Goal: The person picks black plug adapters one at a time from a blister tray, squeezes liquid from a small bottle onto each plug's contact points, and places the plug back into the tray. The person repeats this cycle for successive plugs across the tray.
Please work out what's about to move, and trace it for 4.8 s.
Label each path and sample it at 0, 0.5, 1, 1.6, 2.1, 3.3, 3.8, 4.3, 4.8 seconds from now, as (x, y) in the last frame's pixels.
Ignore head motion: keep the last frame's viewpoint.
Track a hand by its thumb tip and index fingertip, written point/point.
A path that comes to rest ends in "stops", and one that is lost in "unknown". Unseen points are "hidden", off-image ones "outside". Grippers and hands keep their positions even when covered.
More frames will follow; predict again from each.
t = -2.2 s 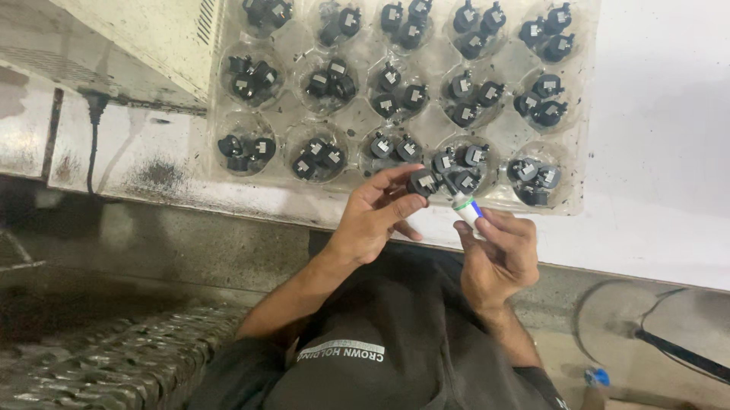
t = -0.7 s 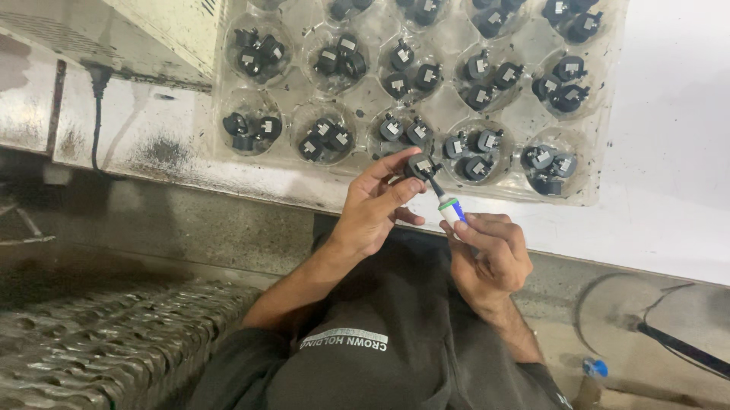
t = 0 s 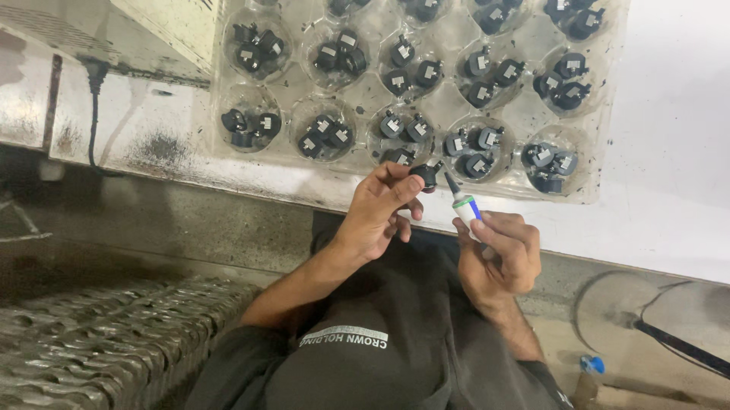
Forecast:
small white glue bottle with black nozzle: (467, 210) (459, 206) (458, 206) (455, 208) (453, 211) (470, 207) (469, 205) (470, 201) (501, 195)
black plug adapter: (423, 178) (425, 181) (424, 181) (421, 181) (420, 181) outside outside stops
black plug adapter: (339, 6) (339, 6) (339, 6) hidden hidden hidden hidden hidden (429, 140)
left hand: (413, 183)/(409, 174) (416, 185)/(412, 179) (414, 187)/(409, 180) (414, 186)/(408, 181) (410, 182)/(411, 186) outside outside (345, 5)/outside (412, 149)/(422, 126)
right hand: (457, 222)/(478, 225) (450, 219)/(469, 221) (449, 218)/(467, 221) (448, 221)/(465, 221) (446, 222)/(464, 225) (468, 223)/(483, 217) (467, 220)/(481, 213) (469, 217)/(484, 210) (499, 209)/(516, 204)

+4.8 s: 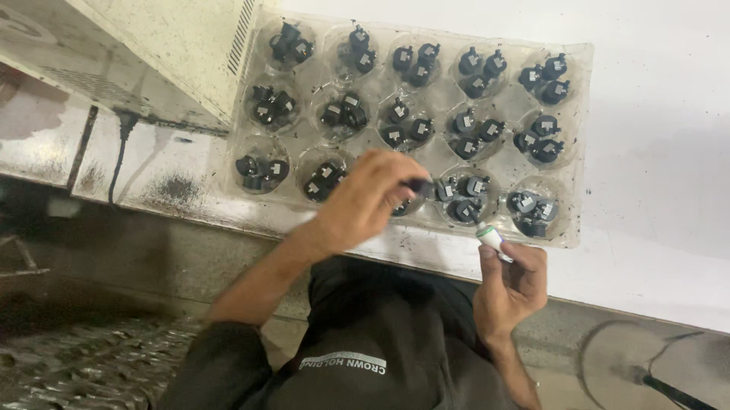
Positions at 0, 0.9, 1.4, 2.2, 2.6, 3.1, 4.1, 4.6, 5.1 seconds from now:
small white glue bottle with black nozzle: (490, 238) (490, 243) (465, 250) (448, 244) (446, 245) (445, 248) (440, 252) (446, 251) (491, 245)
black plug adapter: (420, 187) (442, 234) (415, 205) (413, 204) (409, 207) (410, 208) (413, 211) (417, 221) (417, 220)
left hand: (407, 195)/(416, 175) (428, 245)/(439, 218) (406, 221)/(412, 190) (409, 226)/(411, 192) (408, 227)/(409, 194) (407, 227)/(409, 195) (402, 226)/(405, 198) (405, 227)/(408, 215) (405, 226)/(404, 217)
right hand: (489, 251)/(504, 247) (483, 257)/(500, 258) (458, 263)/(474, 264) (445, 259)/(459, 257) (445, 258)/(459, 256) (441, 260)/(457, 262) (438, 265)/(451, 264) (443, 265)/(456, 264) (489, 258)/(513, 252)

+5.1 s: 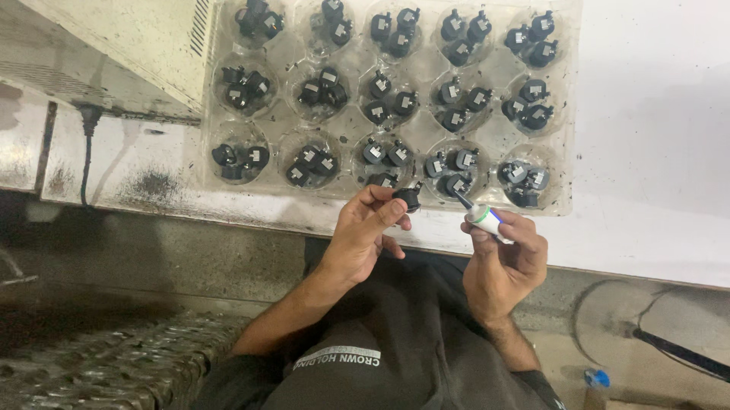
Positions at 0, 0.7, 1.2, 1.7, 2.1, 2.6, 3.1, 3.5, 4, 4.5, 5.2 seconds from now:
small white glue bottle with black nozzle: (484, 219) (473, 225) (451, 226) (447, 222) (444, 222) (443, 222) (470, 221) (469, 216) (475, 212) (497, 213) (459, 219)
black plug adapter: (406, 199) (409, 199) (406, 201) (405, 201) (403, 200) (381, 180) (304, 39) (307, 24) stops
black plug adapter: (328, 77) (328, 77) (328, 77) (328, 77) (328, 77) (328, 77) (328, 77) (328, 77) (325, 75) (322, 72) (401, 168)
left hand: (395, 206)/(394, 196) (398, 204)/(396, 195) (398, 206)/(398, 198) (400, 207)/(399, 200) (397, 207)/(396, 199) (374, 179)/(378, 180) (313, 45)/(301, 26) (318, 33)/(302, 17) (335, 85)/(322, 77) (330, 85)/(329, 53) (392, 186)/(401, 151)
right hand: (482, 232)/(505, 224) (470, 236)/(491, 231) (449, 232)/(468, 232) (446, 231)/(460, 228) (443, 231)/(457, 229) (444, 231)/(455, 225) (469, 231)/(483, 222) (469, 229)/(483, 217) (476, 228)/(491, 216) (496, 228)/(510, 218) (449, 231)/(471, 233)

